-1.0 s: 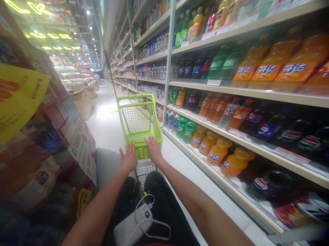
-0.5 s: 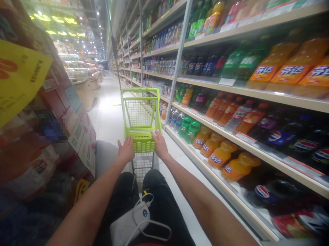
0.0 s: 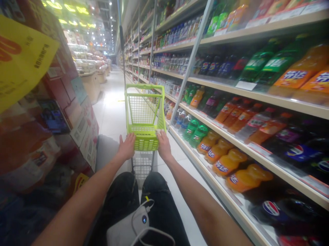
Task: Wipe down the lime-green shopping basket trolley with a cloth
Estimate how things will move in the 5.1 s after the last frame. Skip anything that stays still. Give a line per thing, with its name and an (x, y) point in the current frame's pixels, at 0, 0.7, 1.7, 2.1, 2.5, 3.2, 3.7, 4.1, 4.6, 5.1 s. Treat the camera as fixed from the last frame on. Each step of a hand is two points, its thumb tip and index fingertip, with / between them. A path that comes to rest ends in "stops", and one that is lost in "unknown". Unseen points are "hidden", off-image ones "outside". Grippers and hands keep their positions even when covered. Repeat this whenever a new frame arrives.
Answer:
small white cloth: (160, 132) (153, 133) (137, 148) (136, 140) (145, 138) (157, 139) (157, 146) (164, 138) (162, 135) (156, 141)
left hand: (132, 148)/(136, 136) (126, 147)/(130, 133) (134, 146)/(139, 149) (125, 156)/(123, 147) (131, 158)/(131, 146) (141, 156)/(145, 146) (148, 156)/(154, 146) (154, 152)/(159, 143) (149, 152)/(154, 143) (140, 155)/(145, 145)
right hand: (160, 141)/(156, 133) (157, 139)/(151, 133) (141, 155)/(135, 144) (134, 150)/(129, 144) (144, 149)/(139, 142) (156, 149)/(152, 142) (158, 154)/(153, 148) (163, 148)/(159, 141) (162, 145)/(158, 137) (156, 151)/(152, 144)

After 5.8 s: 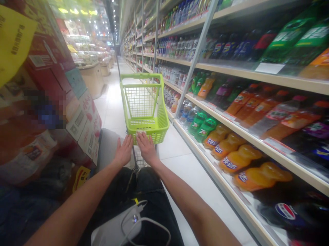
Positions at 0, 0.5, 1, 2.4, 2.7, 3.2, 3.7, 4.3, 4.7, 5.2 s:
lime-green shopping trolley: (144, 114) (145, 115) (145, 115) (147, 113) (146, 112) (142, 116) (141, 120) (141, 120) (139, 121) (138, 122)
small white cloth: (140, 134) (135, 139) (139, 144) (166, 132) (163, 139) (162, 125) (158, 129) (153, 133) (160, 132) (154, 138)
left hand: (128, 150)/(133, 138) (125, 151)/(129, 139) (127, 151)/(131, 139) (150, 149)/(157, 139) (149, 147)/(156, 136) (134, 142)/(138, 131) (125, 146)/(130, 134) (130, 150)/(134, 137) (138, 153)/(141, 140) (136, 149)/(142, 137)
right hand: (141, 145)/(135, 138) (136, 149)/(131, 143) (138, 152)/(134, 148) (165, 145)/(160, 136) (163, 149)/(157, 141) (161, 134)/(157, 125) (157, 139)/(151, 131) (153, 143)/(148, 133) (161, 142)/(156, 131) (157, 148)/(151, 138)

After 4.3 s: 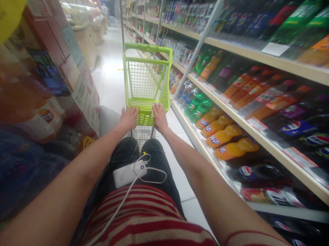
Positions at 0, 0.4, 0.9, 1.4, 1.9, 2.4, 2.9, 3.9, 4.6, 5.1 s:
lime-green shopping trolley: (147, 92) (144, 93) (143, 94) (148, 95) (151, 97) (149, 100) (146, 101) (145, 102) (144, 100) (147, 99)
small white cloth: (156, 106) (162, 106) (157, 110) (166, 116) (174, 118) (185, 116) (184, 107) (162, 99) (114, 78) (138, 87)
left hand: (135, 119)/(138, 108) (143, 122)/(145, 111) (141, 118)/(146, 108) (148, 115)/(156, 106) (154, 113)/(159, 103) (140, 108)/(146, 96) (131, 106)/(135, 92) (117, 105)/(121, 88) (103, 103)/(99, 84) (117, 99)/(122, 86)
right hand: (156, 115)/(151, 106) (163, 115)/(159, 105) (159, 119)/(154, 110) (168, 122)/(162, 114) (172, 124)/(173, 113) (184, 121)/(185, 112) (181, 116)/(182, 105) (159, 109)/(157, 98) (114, 93)/(108, 79) (136, 98)/(135, 87)

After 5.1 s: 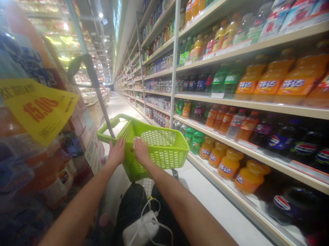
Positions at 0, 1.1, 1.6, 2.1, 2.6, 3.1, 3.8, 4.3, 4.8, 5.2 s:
small white cloth: (137, 139) (147, 142) (155, 143) (164, 143) (182, 145) (178, 145) (182, 146) (174, 145) (163, 145) (154, 145)
left hand: (122, 151)/(125, 141) (131, 154)/(134, 143) (137, 153)/(140, 143) (148, 155)/(151, 146) (150, 157)/(153, 146) (144, 155)/(145, 144) (136, 154)/(137, 143) (133, 153)/(134, 141) (132, 152)/(130, 141) (132, 153)/(133, 142)
right hand: (137, 148)/(134, 140) (145, 148)/(145, 141) (153, 149)/(152, 142) (162, 151)/(160, 143) (180, 152)/(179, 145) (177, 152)/(176, 144) (179, 150)/(180, 144) (171, 150)/(171, 143) (161, 150)/(160, 143) (153, 150)/(153, 143)

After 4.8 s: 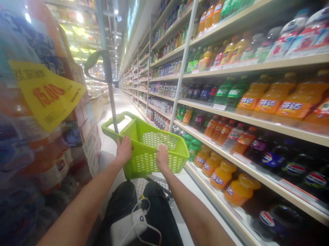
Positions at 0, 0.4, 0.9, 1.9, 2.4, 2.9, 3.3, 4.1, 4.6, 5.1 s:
small white cloth: (161, 146) (152, 145) (153, 145) (124, 134) (133, 137) (133, 138) (132, 138) (144, 140) (137, 140) (146, 145)
left hand: (130, 149)/(129, 138) (130, 150)/(132, 140) (123, 148)/(125, 136) (114, 144)/(115, 131) unknown
right hand: (159, 151)/(158, 145) (151, 150)/(151, 144) (152, 151)/(151, 143) (124, 140)/(122, 132) (134, 143)/(132, 135) (134, 144)/(131, 135) (133, 144)/(130, 135) (145, 147)/(142, 139) (139, 147)/(136, 139) (148, 150)/(144, 142)

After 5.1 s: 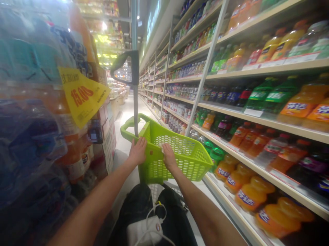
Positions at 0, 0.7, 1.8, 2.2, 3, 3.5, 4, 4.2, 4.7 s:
small white cloth: (164, 148) (138, 88) (138, 127) (137, 118) (137, 127) (136, 118) (136, 114) (136, 116) (136, 103)
left hand: (144, 154)/(147, 141) (132, 146)/(135, 133) (134, 139)/(131, 130) stops
right hand: (166, 154)/(162, 145) (141, 103)/(132, 93) (140, 137)/(133, 133) (140, 131)/(132, 125) (140, 137)/(133, 134) (141, 132)/(133, 127) (142, 126)/(133, 120) (142, 129)/(133, 123) (142, 116)/(131, 109)

